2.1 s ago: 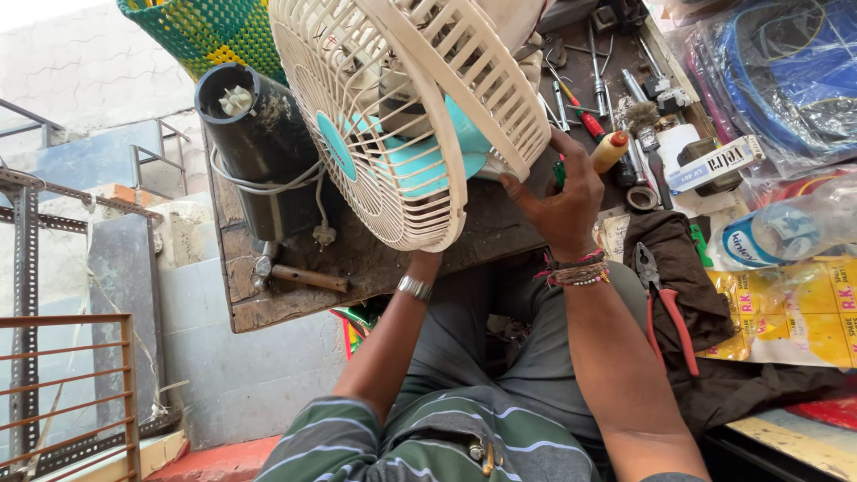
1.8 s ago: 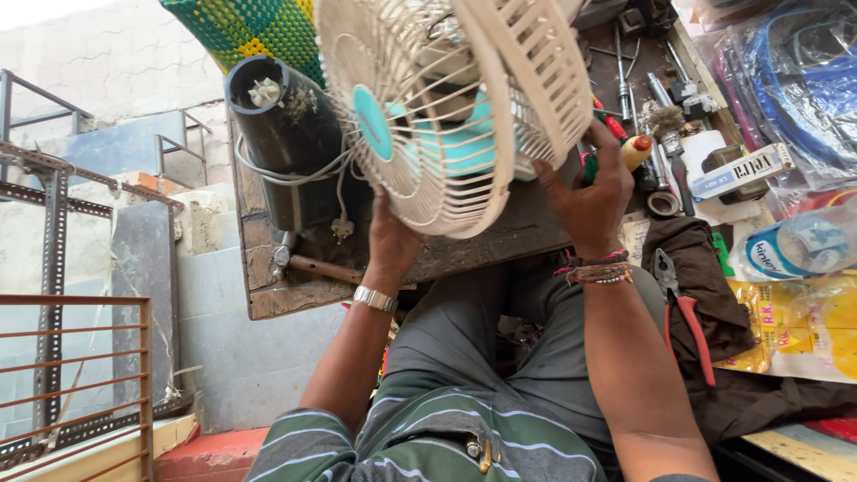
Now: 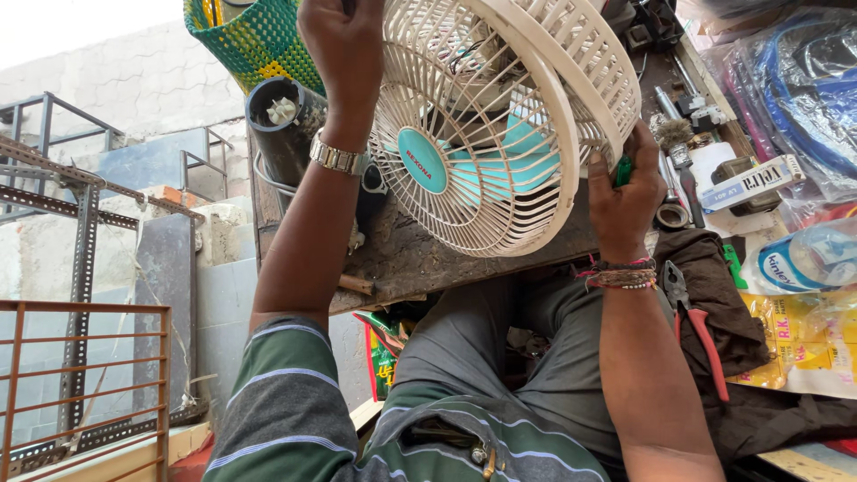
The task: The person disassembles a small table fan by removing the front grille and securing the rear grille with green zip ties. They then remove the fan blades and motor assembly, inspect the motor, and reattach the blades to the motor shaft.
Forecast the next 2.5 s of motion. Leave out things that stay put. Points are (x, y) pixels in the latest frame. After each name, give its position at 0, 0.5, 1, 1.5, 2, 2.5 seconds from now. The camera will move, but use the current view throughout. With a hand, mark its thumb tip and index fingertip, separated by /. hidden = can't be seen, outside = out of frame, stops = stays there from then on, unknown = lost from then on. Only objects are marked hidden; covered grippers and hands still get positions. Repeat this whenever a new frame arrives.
green-handled screwdriver: (623, 170) (617, 169) (606, 164) (607, 161) (610, 161) hidden

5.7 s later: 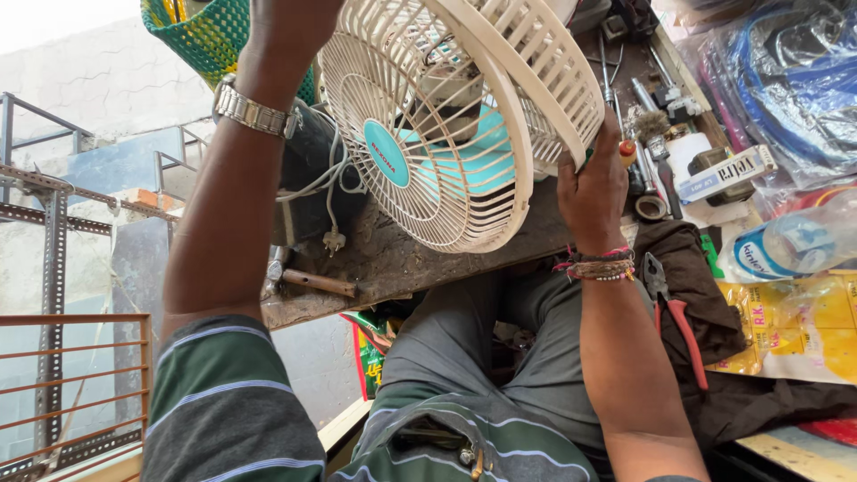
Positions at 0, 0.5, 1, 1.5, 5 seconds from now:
white table fan with turquoise blades: (462, 110) (469, 107) (465, 107) (468, 110) (490, 119)
right hand: (567, 148)/(605, 101) (575, 151)/(611, 105) (575, 150)/(610, 105) (575, 147)/(612, 106) outside

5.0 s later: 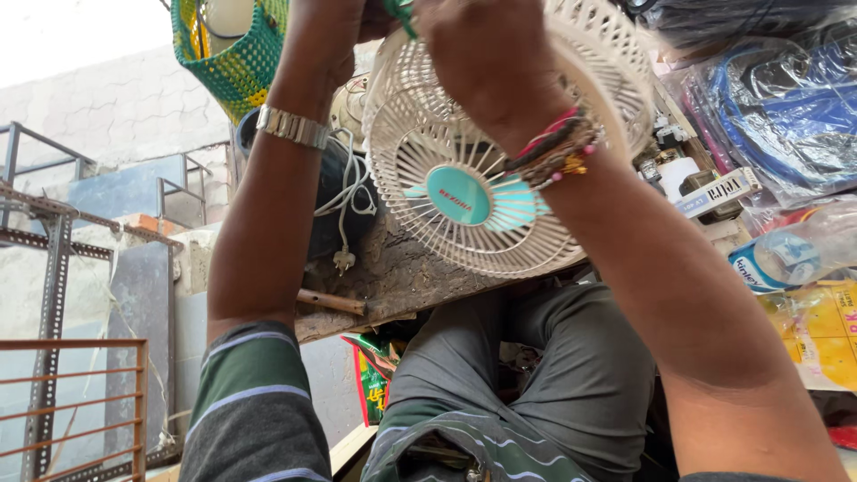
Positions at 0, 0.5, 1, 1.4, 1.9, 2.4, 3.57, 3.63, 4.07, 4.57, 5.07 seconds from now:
green tie cord: (399, 13) (397, 15) (395, 6) outside (393, 4) (388, 14) (382, 14) (384, 12) (397, 8) (381, 9) (383, 18)
left hand: outside outside outside (388, 26)/(379, 7) (384, 23)/(378, 27) (371, 14)/(371, 23) (348, 5)/outside (359, 12)/outside outside outside (379, 40)/(383, 17)

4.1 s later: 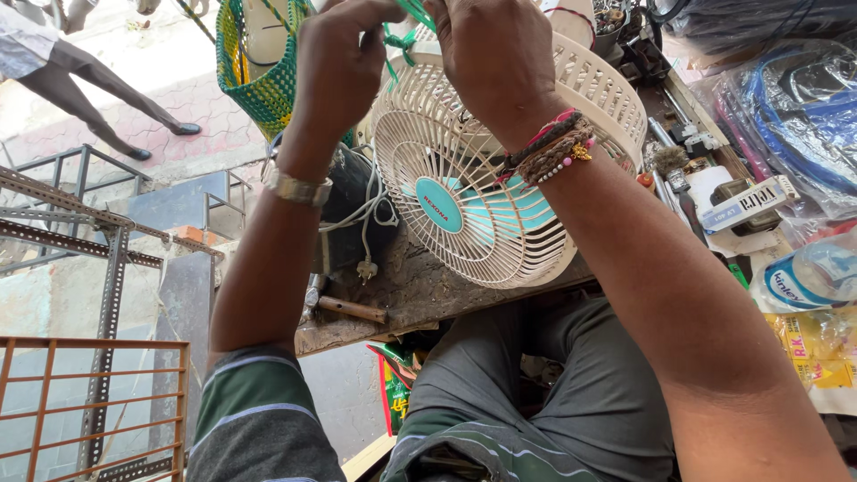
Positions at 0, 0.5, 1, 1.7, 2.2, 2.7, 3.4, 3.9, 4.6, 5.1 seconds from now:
white table fan with turquoise blades: (502, 154) (501, 154) (498, 153) (497, 153) (496, 152) (487, 148) (482, 152) (471, 147) stops
green-handled screwdriver: hidden hidden hidden (438, 11) (450, 3) (435, 7) (428, 5) (420, 6) hidden hidden
green tie cord: (404, 29) (390, 30) (392, 39) (390, 27) (399, 31) (396, 31) (389, 32) (391, 15) (394, 39) (393, 40)
left hand: (383, 22)/(401, 13) (355, 20)/outside (390, 59)/(393, 37) (381, 48)/(377, 41) (380, 38)/(379, 39) (387, 45)/(374, 32) (397, 45)/(379, 45) (377, 14)/(378, 22) (361, 25)/(368, 22) (362, 29)/(369, 25)

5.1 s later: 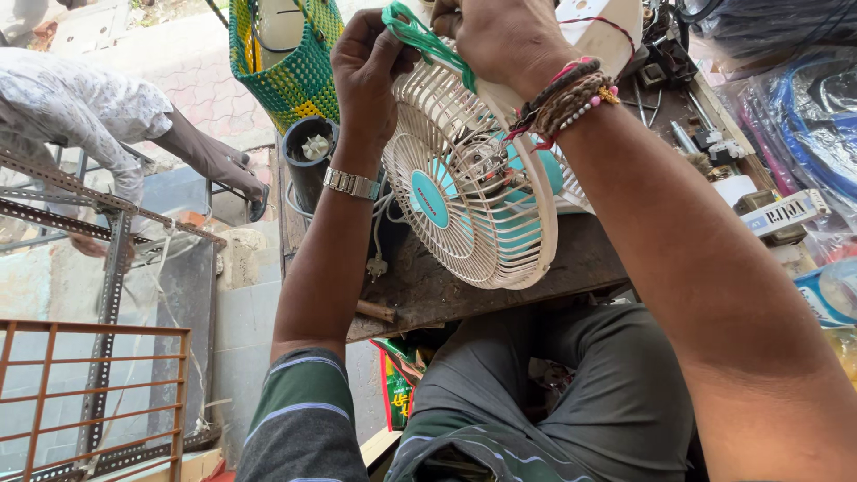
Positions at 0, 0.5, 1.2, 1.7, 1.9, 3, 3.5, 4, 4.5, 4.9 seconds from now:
green-handled screwdriver: hidden hidden hidden (492, 10) (451, 34) (481, 5) (474, 8) (448, 35) (459, 10) (464, 10)
green tie cord: (423, 39) (424, 41) (416, 60) (424, 46) (426, 12) (436, 48) (439, 30) (441, 38) stops
left hand: (394, 26)/(400, 23) (389, 28)/(392, 22) (390, 39)/(391, 39) (403, 23)/(394, 35) (407, 19)/(405, 24) (418, 91)/(408, 79) (414, 49)/(417, 35) (413, 24)/(414, 21) (424, 27)/(421, 19) (425, 38)/(421, 32)
right hand: (446, 18)/(448, 9) (464, 19)/(470, 14) (438, 50)/(420, 42) (437, 48)/(455, 6) (433, 34)/outside (465, 13)/outside (466, 16)/outside (436, 39)/(433, 10) (450, 16)/(450, 5) (458, 14)/(460, 2)

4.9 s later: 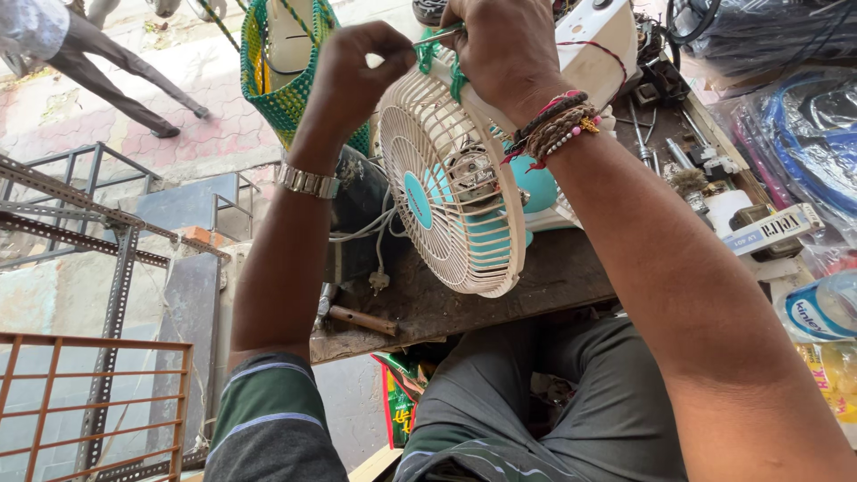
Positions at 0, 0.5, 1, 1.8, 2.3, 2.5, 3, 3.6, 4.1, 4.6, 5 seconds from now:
white table fan with turquoise blades: (489, 158) (488, 155) (489, 153) (489, 155) (490, 152) (486, 154) (500, 163) (578, 182) (591, 184) stops
green-handled screwdriver: (453, 31) (464, 16) (462, 15) (466, 11) (468, 10) (515, 89) (620, 266) (713, 274) (821, 283) (510, 247) (486, 222)
green tie cord: (433, 56) (431, 49) (436, 44) (437, 48) (438, 38) (439, 27) (421, 46) (487, 111) (501, 104) (510, 125) (512, 132)
left hand: (416, 58)/(413, 51) (397, 38)/(391, 30) (418, 35)/(416, 30) (412, 48)/(414, 34) (430, 49)/(430, 25) (426, 38)/(419, 33) (410, 33)/(402, 48) (470, 119)/(459, 124) (475, 118)/(478, 110) (465, 141)/(461, 132) (467, 145)/(459, 138)
right hand: (447, 35)/(449, 24) (441, 28)/(454, 13) (442, 22)/(450, 11) (441, 16)/(452, 3) (434, 23)/(459, 5) (495, 42)/(534, 9) (584, 239)/(622, 203) (707, 150)/(728, 125) (795, 201)/(805, 193) (493, 235)/(475, 225) (477, 206)/(456, 201)

